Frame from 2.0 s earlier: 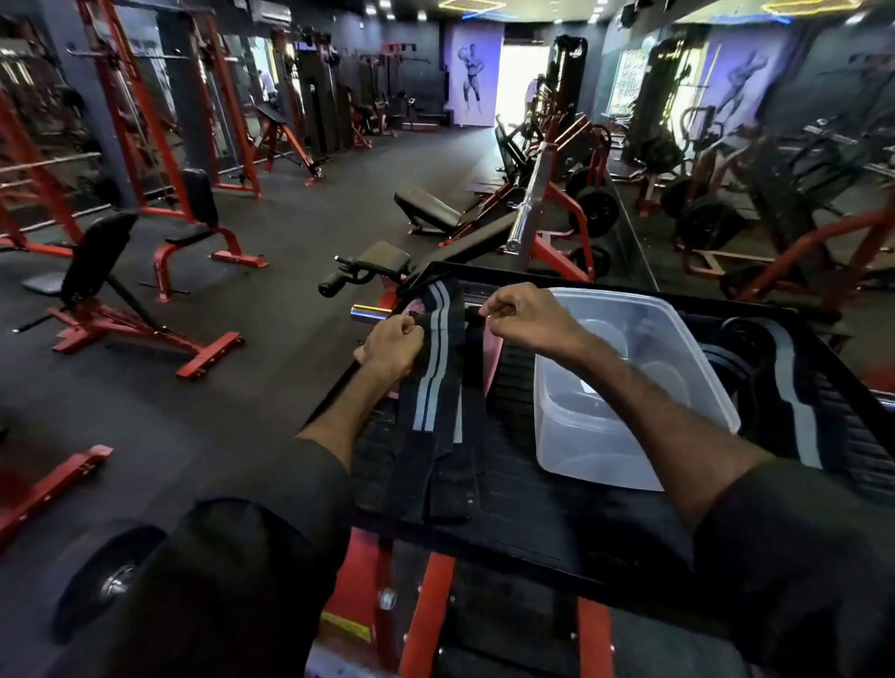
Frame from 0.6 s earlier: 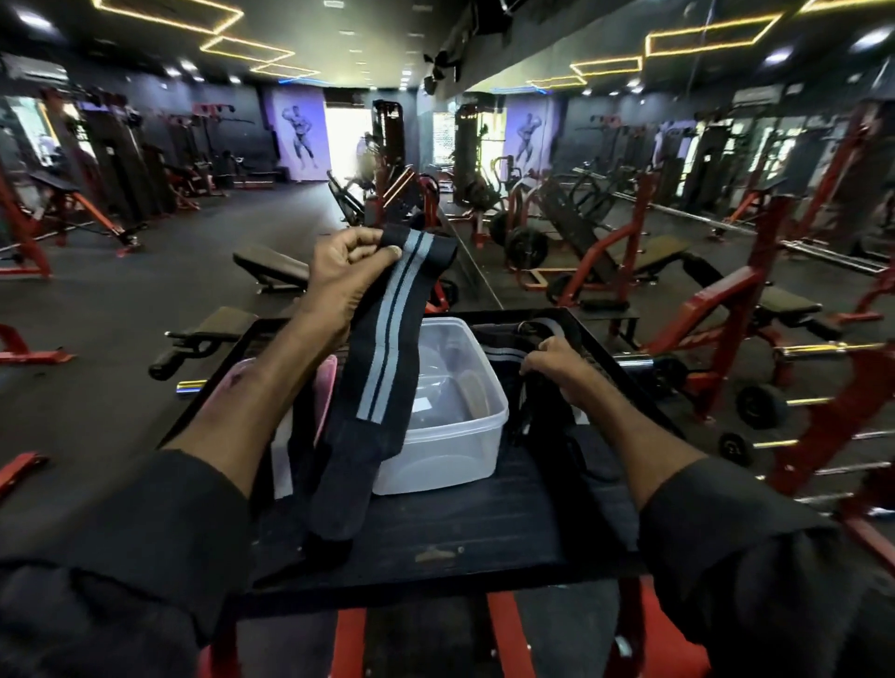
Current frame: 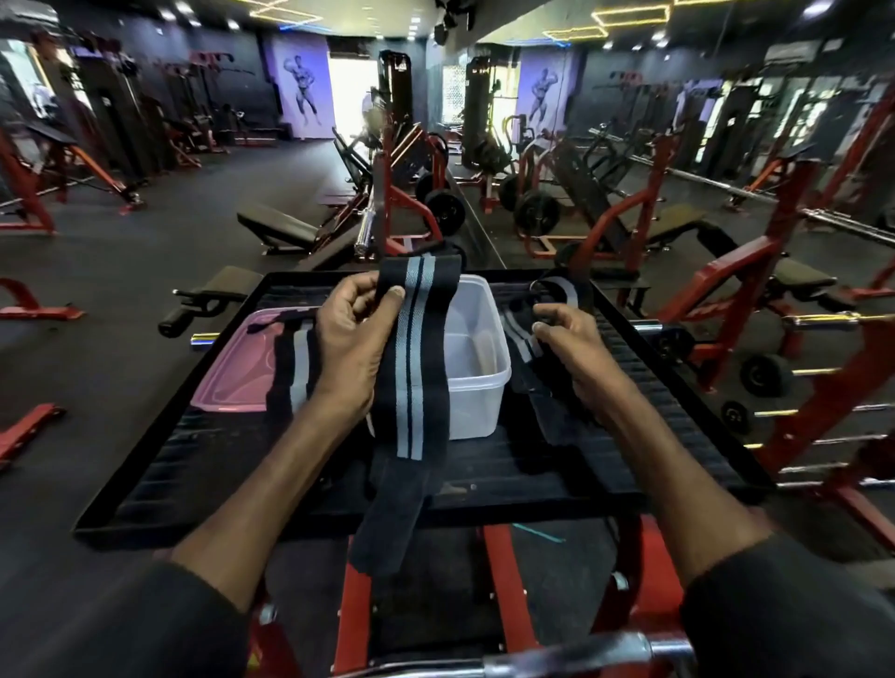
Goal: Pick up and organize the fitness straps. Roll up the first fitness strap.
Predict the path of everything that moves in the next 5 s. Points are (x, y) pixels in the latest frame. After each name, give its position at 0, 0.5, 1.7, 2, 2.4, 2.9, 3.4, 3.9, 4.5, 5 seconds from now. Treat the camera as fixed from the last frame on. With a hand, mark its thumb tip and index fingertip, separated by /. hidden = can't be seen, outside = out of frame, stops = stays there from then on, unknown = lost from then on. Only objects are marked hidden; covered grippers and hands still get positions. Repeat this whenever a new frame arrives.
black wrist strap with two grey stripes: (414, 377) (429, 367) (458, 349) (477, 370) (524, 330) (592, 384) (634, 435) (615, 428) stops
black wrist strap with two grey stripes: (529, 352) (539, 353) (540, 432) (558, 464) stops
clear plastic container: (466, 356) (452, 333) (383, 314) stops
left hand: (398, 292)/(393, 280) (392, 294)/(388, 281) (443, 252)/(437, 237) (464, 278)/(461, 265) (491, 226)/(487, 220) (561, 279)/(561, 285) (612, 335)/(599, 328) (607, 343)/(598, 339) (589, 341)/(583, 319) (590, 346)/(583, 322)
right hand: (535, 329)/(530, 314) (473, 342)/(477, 330) (547, 447)/(543, 410) (575, 417)/(570, 361) (550, 358)/(520, 323) (676, 466)/(615, 415) (655, 337)/(646, 303) (605, 306)/(591, 312) (598, 335)/(592, 320) (601, 317)/(584, 328)

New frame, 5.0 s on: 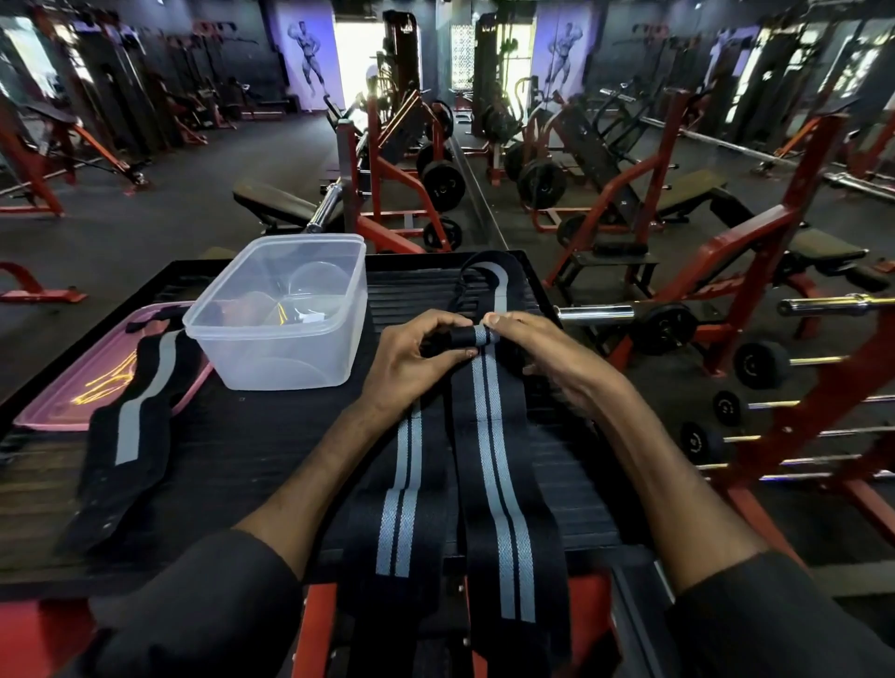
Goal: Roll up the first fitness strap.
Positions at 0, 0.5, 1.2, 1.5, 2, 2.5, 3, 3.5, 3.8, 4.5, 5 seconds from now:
black wrist strap with two grey stripes: (496, 461) (502, 471) (506, 486) (504, 493) (497, 501) (519, 474) (504, 467) (522, 463) (525, 480) (530, 512) (558, 532)
left hand: (472, 354)/(466, 324) (481, 372)/(481, 344) (491, 391)/(492, 351) (490, 404)/(493, 365) (493, 417)/(493, 370) (502, 396)/(504, 356) (496, 395)/(497, 356) (514, 394)/(516, 359) (517, 418)/(517, 369) (535, 474)/(523, 423) (571, 441)/(560, 428)
right hand: (484, 319)/(475, 330) (489, 363)/(488, 339) (507, 365)/(501, 356) (507, 398)/(502, 368) (519, 373)/(506, 383) (522, 378)/(524, 349) (515, 356)/(507, 365) (528, 377)/(528, 354) (535, 412)/(532, 381) (538, 464)/(543, 416) (560, 491)/(566, 444)

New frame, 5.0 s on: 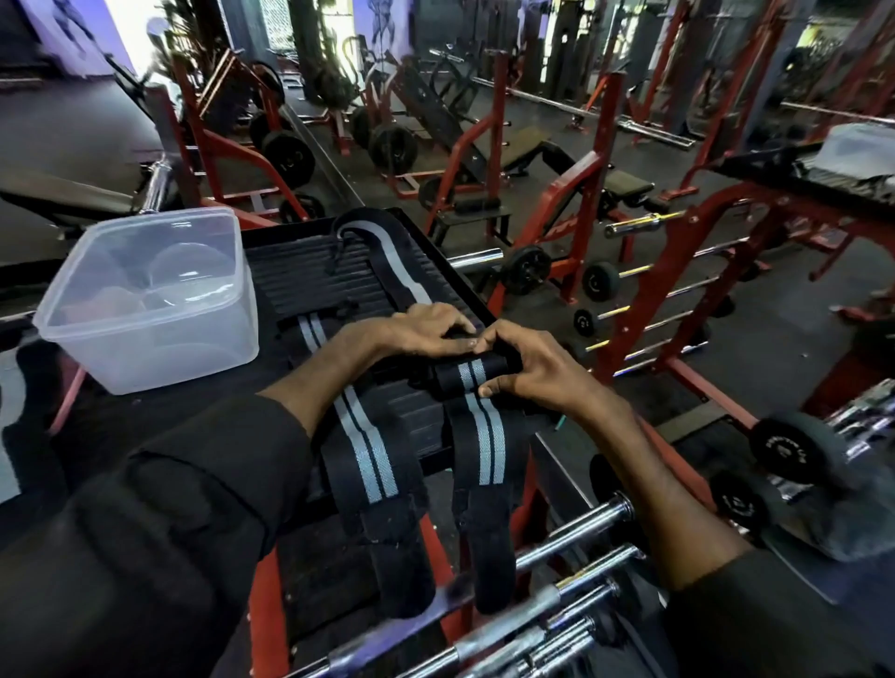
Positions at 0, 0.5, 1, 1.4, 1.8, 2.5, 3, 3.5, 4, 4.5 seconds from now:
black wrist strap with two grey stripes: (487, 426) (476, 428) (487, 403) (493, 401) (497, 379) (501, 360) (488, 340) (474, 338) (455, 319) (435, 323)
left hand: (481, 353)/(470, 348) (465, 355)/(469, 333) (479, 357)/(485, 331) (489, 378)/(486, 324) (491, 359)/(493, 317) (492, 365)/(488, 305) (480, 326)/(479, 297) (480, 364)/(468, 300) (462, 330)/(451, 277) (420, 313)/(425, 299)
right hand: (482, 393)/(479, 354) (486, 394)/(491, 350) (485, 373)/(494, 329) (509, 332)/(501, 326) (516, 324)/(508, 309) (512, 315)/(501, 317) (497, 310)/(492, 289) (483, 319)/(475, 285) (456, 304)/(453, 289) (432, 331)/(434, 289)

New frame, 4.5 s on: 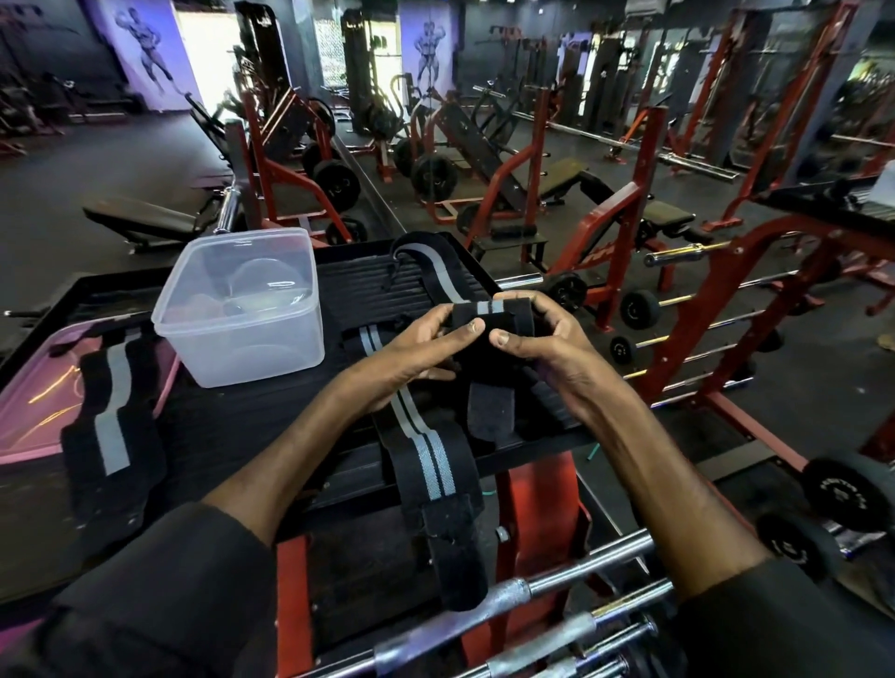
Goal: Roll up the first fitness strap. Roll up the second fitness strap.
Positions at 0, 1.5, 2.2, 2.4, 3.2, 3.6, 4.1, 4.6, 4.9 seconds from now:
black wrist strap with two grey stripes: (492, 335) (466, 322) (433, 311) (391, 337) (265, 399) (257, 389) stops
black wrist strap with two grey stripes: (417, 439) (417, 439) (417, 439) (417, 439) (417, 439) (411, 421) (415, 426) (415, 418) (415, 416)
left hand: (482, 325)/(484, 314) (465, 358)/(452, 297) (419, 351)/(407, 290) (373, 377)/(360, 308) (241, 373)/(245, 346) (356, 317)/(371, 299) (387, 318)/(390, 313) (392, 333)/(386, 313) (388, 333)/(381, 307)
right hand: (492, 342)/(493, 304) (482, 326)/(465, 299) (427, 344)/(431, 312) (381, 378)/(384, 336) (401, 321)/(388, 303) (381, 335)/(365, 322) (415, 312)/(396, 306) (406, 295)/(397, 284) (400, 308)/(393, 309)

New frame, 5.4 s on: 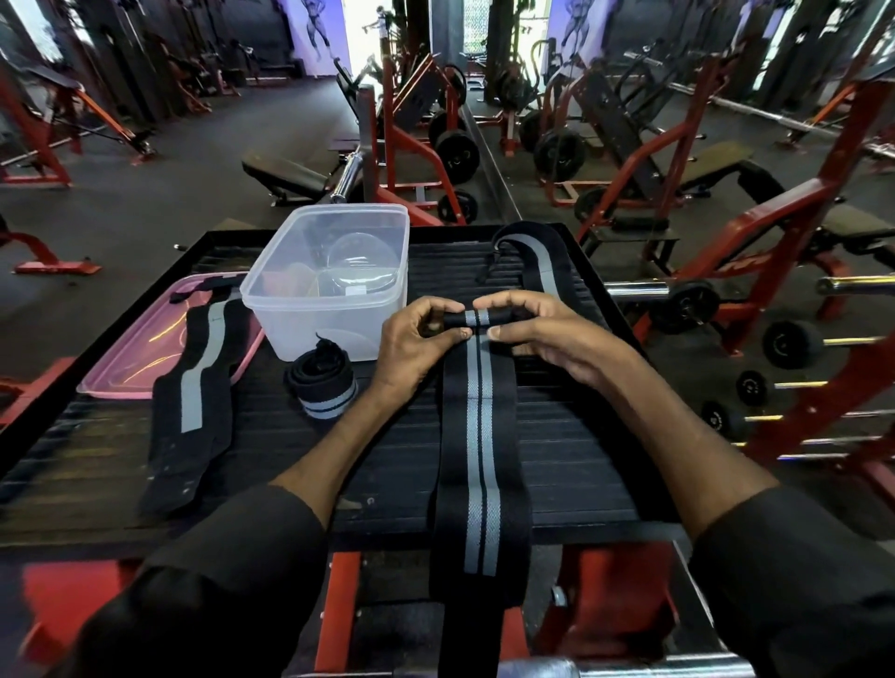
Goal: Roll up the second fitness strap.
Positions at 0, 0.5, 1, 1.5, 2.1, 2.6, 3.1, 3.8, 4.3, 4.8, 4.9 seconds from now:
black wrist strap with two grey stripes: (481, 447) (482, 448) (487, 445) (491, 452) (491, 457) (498, 445) (504, 446) (514, 424) (509, 423) (504, 419) (502, 417)
left hand: (469, 334)/(462, 309) (469, 335)/(468, 314) (475, 327)/(476, 319) (476, 346)/(475, 324) (482, 340)/(476, 314) (468, 347)/(472, 336) (472, 364)/(466, 337) (470, 369)/(471, 340) (473, 380)/(470, 341) stops
right hand: (491, 333)/(475, 309) (484, 324)/(479, 325) (492, 330)/(485, 312) (496, 321)/(485, 308) (484, 334)/(474, 333) (493, 356)/(483, 332) (494, 340)/(484, 344) (504, 371)/(491, 336) (513, 375)/(494, 352) (495, 342)/(486, 339) (490, 348)/(485, 352)

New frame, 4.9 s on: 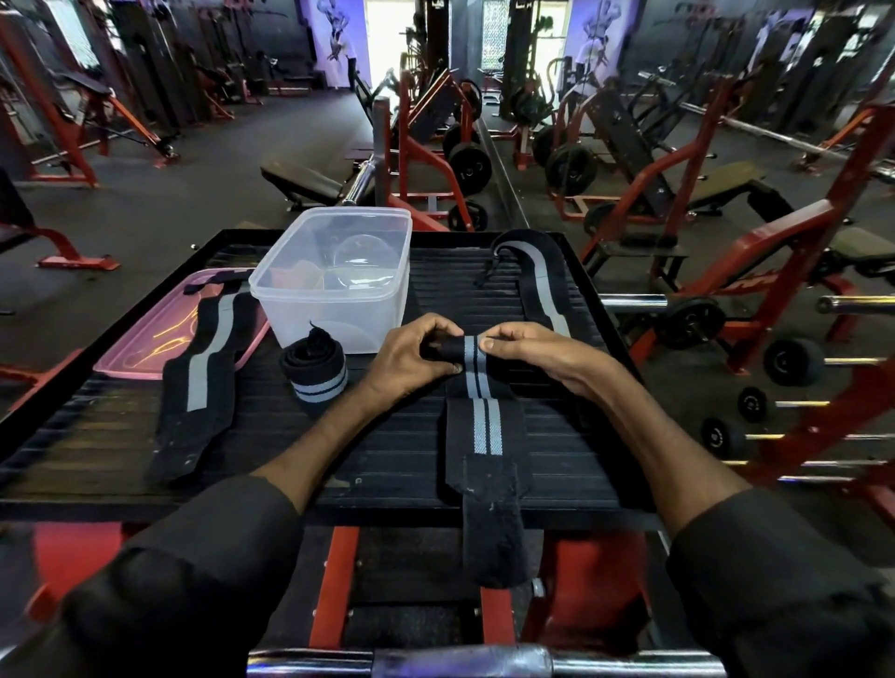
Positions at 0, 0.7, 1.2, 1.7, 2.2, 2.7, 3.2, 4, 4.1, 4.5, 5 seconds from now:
black wrist strap with two grey stripes: (484, 405) (489, 401) (476, 384) (481, 374) (481, 369) (479, 357) (477, 362) (479, 364) (476, 363) (471, 362) (475, 335)
left hand: (460, 374)/(459, 336) (463, 375)/(462, 340) (461, 360)/(457, 320) (464, 363)/(462, 338) (469, 373)/(462, 333) (462, 371)/(465, 334) (467, 381)/(467, 335) (468, 391)/(467, 345) (466, 389)/(468, 346) (475, 393)/(467, 355) (473, 355)/(468, 333)
right hand: (480, 345)/(476, 349) (491, 356)/(477, 328) (482, 326)/(479, 332) (488, 359)/(482, 327) (484, 337)/(477, 334) (484, 366)/(479, 330) (480, 344)/(474, 344) (491, 346)/(479, 337) (491, 350)/(479, 344) (487, 351)/(476, 323) (488, 356)/(479, 315)

